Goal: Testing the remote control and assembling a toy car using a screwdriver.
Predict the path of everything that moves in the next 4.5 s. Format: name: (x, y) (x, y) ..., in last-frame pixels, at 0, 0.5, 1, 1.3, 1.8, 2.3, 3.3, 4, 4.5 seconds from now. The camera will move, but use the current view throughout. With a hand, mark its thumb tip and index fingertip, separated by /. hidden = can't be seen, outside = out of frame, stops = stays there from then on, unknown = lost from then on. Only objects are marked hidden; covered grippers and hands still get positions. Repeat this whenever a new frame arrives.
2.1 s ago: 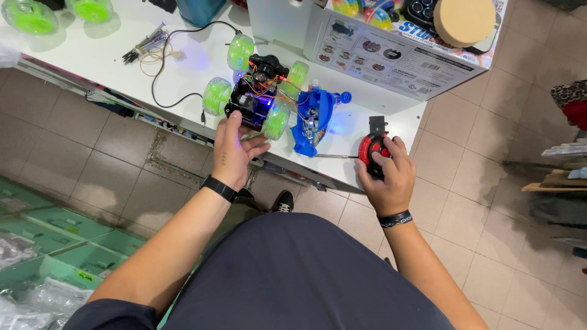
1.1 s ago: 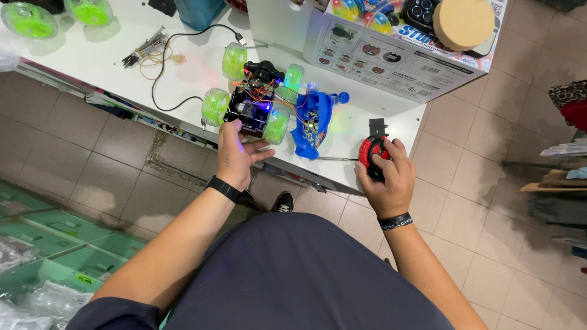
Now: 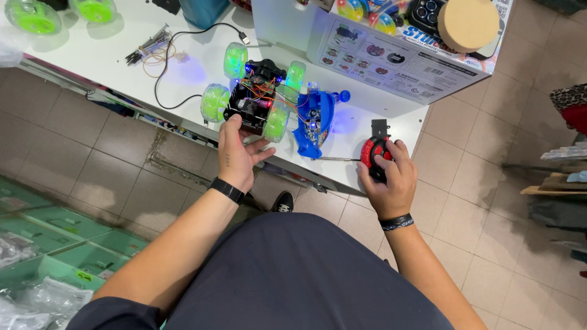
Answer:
black toy car chassis with green wheels: (255, 96) (255, 96) (256, 95) (254, 94) (253, 95) (253, 91) (235, 89) (244, 89) (245, 87)
left hand: (237, 119)/(243, 123) (238, 121)/(242, 127) (238, 118)/(243, 125) (239, 118)/(244, 125) (237, 118)/(242, 126) (241, 119)/(244, 127) (224, 114)/(199, 117) (234, 111)/(206, 112) (236, 109)/(212, 110)

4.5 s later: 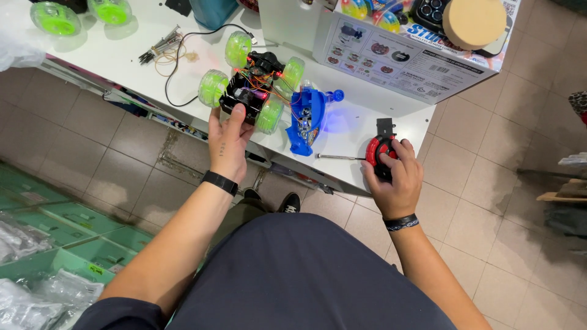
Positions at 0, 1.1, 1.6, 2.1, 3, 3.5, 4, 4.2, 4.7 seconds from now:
black toy car chassis with green wheels: (251, 86) (255, 85) (255, 86) (257, 86) (259, 83) (260, 82) stops
left hand: (242, 106)/(220, 108) (241, 105)/(224, 106) (243, 108)/(221, 110) (243, 108)/(226, 110) (242, 103)/(216, 101) (243, 101)/(220, 101) (245, 105)/(222, 105) (243, 104)/(219, 104) (248, 107)/(247, 111)

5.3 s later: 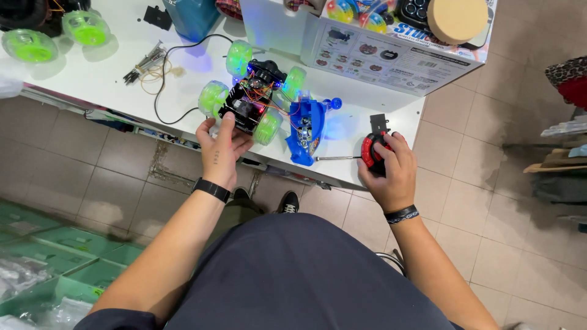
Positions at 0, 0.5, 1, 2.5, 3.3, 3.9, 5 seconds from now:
left hand: (229, 114)/(214, 121) (230, 113)/(211, 113) (237, 117)/(218, 122) (235, 120)/(221, 122) (234, 121)/(217, 125) (234, 121)/(218, 126) (232, 120)/(238, 129)

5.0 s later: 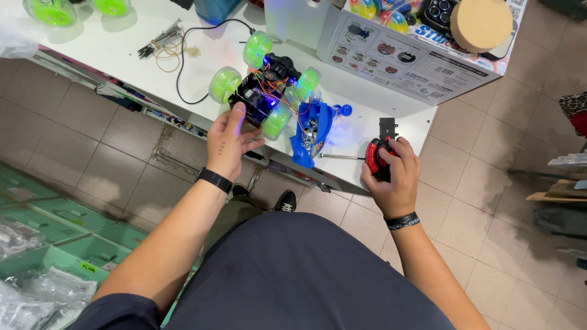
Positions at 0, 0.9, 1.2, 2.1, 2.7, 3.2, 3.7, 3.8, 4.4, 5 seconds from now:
left hand: (242, 104)/(246, 115) (241, 107)/(242, 113) (237, 106)/(241, 114) (234, 109)/(240, 117) stops

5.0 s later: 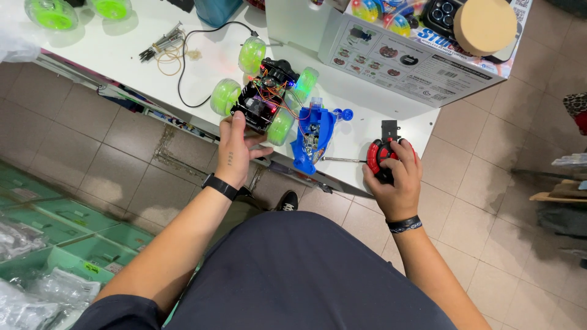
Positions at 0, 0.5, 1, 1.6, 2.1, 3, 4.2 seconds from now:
black toy car chassis with green wheels: (265, 94) (265, 94) (267, 94) (270, 92) (271, 92) (274, 92) (280, 93)
left hand: (237, 114)/(240, 118) (236, 113)/(241, 117) (239, 113)/(242, 117) (242, 113)/(245, 118) (244, 112)/(246, 117) (249, 114)/(250, 120) (261, 116)/(258, 120)

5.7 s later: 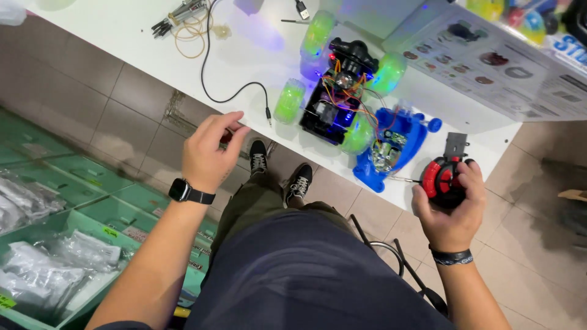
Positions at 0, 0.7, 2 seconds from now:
red and black remote control: (446, 182) (441, 168) (448, 178)
left hand: (244, 127)/(241, 116) (240, 120)/(239, 125) (267, 88)/(267, 80)
right hand: (418, 187)/(458, 177) (417, 183)/(455, 166) (427, 174)/(456, 172)

